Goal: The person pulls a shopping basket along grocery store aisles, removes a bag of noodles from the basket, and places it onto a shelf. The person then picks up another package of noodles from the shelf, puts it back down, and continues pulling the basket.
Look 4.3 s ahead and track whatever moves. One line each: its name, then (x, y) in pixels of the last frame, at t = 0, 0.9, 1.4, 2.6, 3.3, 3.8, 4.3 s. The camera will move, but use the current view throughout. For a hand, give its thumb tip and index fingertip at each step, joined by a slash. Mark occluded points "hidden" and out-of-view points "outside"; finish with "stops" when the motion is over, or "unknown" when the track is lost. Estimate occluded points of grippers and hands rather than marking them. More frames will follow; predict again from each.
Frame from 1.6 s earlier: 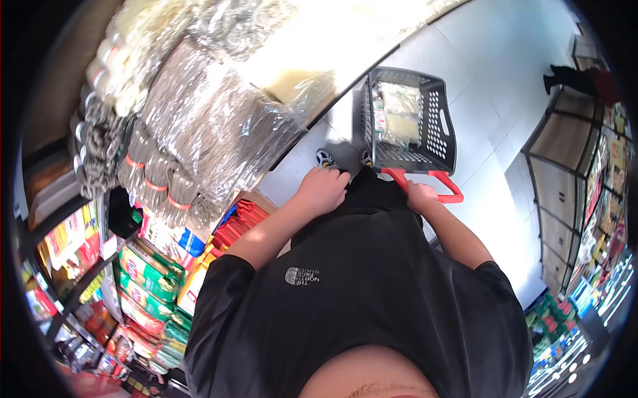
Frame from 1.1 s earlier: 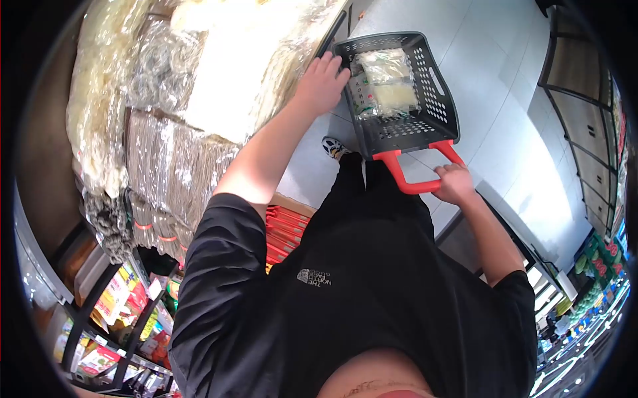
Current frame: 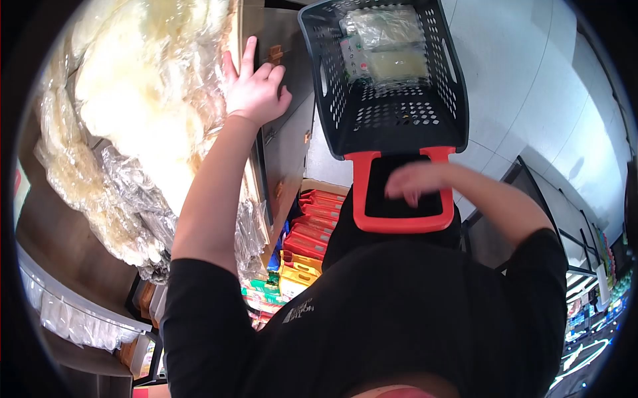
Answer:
black shopping basket with red handle: (385, 80) (385, 80) (385, 80) (385, 80) (358, 105) (356, 72) (318, 62)
clear bag of white noodles: (397, 66) (396, 67) (393, 66) (251, 310) (222, 292) (116, 280) (116, 264)
left hand: (280, 90)/(280, 71) (286, 86)/(287, 66) (285, 86)/(285, 68) (261, 328)/(262, 303) (234, 311)/(224, 300) (121, 300)/(115, 286) (117, 285)/(115, 266)
right hand: (391, 193)/(393, 195) (410, 69)/(405, 78) (398, 71)/(398, 75) (268, 351)/(264, 350) (387, 233)/(379, 209) (387, 206)/(391, 188) (132, 270)/(128, 234)

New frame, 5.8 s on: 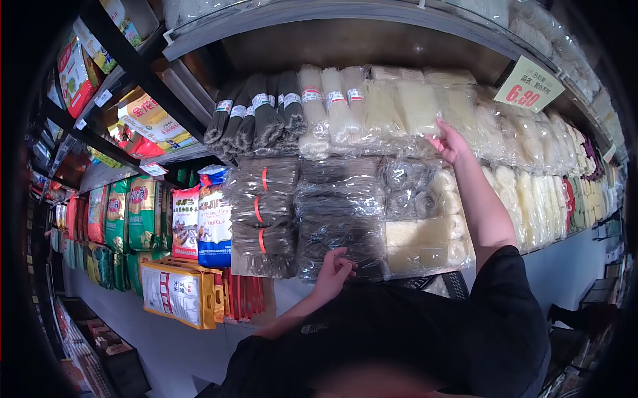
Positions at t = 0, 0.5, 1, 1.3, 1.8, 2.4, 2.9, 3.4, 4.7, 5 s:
black shopping basket with red handle: (441, 287) (441, 287) (441, 287) (441, 287) (444, 306) (446, 307) (452, 312) (459, 309) (494, 297) (497, 297)
left hand: (349, 265)/(345, 251) (353, 268)/(349, 252) (395, 276)/(399, 257) (389, 278)/(395, 260) (387, 295)/(394, 284) (404, 333)/(414, 323) (416, 331)/(423, 319) (427, 343)/(428, 338) (484, 312)/(484, 307) (487, 310)/(486, 305)
right hand: (436, 120)/(433, 122) (429, 252)/(430, 247) (434, 329)/(438, 328) (430, 333)/(432, 332) (423, 342)/(424, 342) (426, 353)/(428, 346) (425, 355)/(423, 358) (429, 353)/(427, 354) (481, 322)/(478, 323) (489, 322)/(485, 321)

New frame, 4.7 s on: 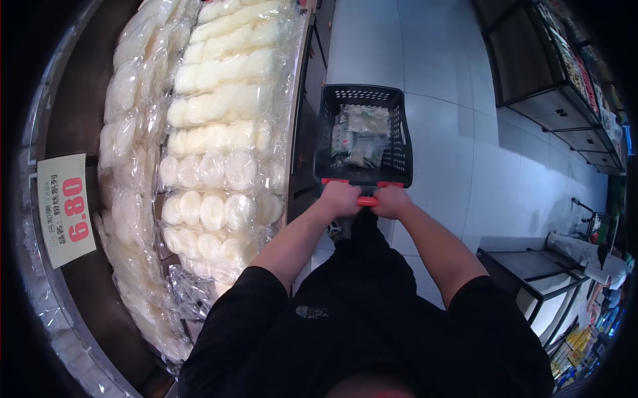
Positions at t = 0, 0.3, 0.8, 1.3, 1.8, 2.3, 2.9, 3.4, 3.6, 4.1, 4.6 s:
black shopping basket with red handle: (364, 135) (370, 124) (364, 99) (352, 66) (359, 39) (364, 18) (354, 0) outside outside outside outside
left hand: (357, 207)/(351, 200) (359, 196)/(352, 191) (357, 165)/(353, 163) (356, 115)/(354, 116) (356, 75)/(353, 76) (359, 45)/(353, 47) (355, 17)/(352, 21) (353, 2)/(350, 5) outside outside outside
right hand: (376, 208)/(380, 205) (380, 197)/(381, 195) (377, 166)/(382, 166) (377, 119)/(383, 121) (374, 76)/(378, 79) (374, 44)/(378, 48) (370, 20)/(373, 25) (367, 5)/(372, 8) outside/(371, 3) outside outside

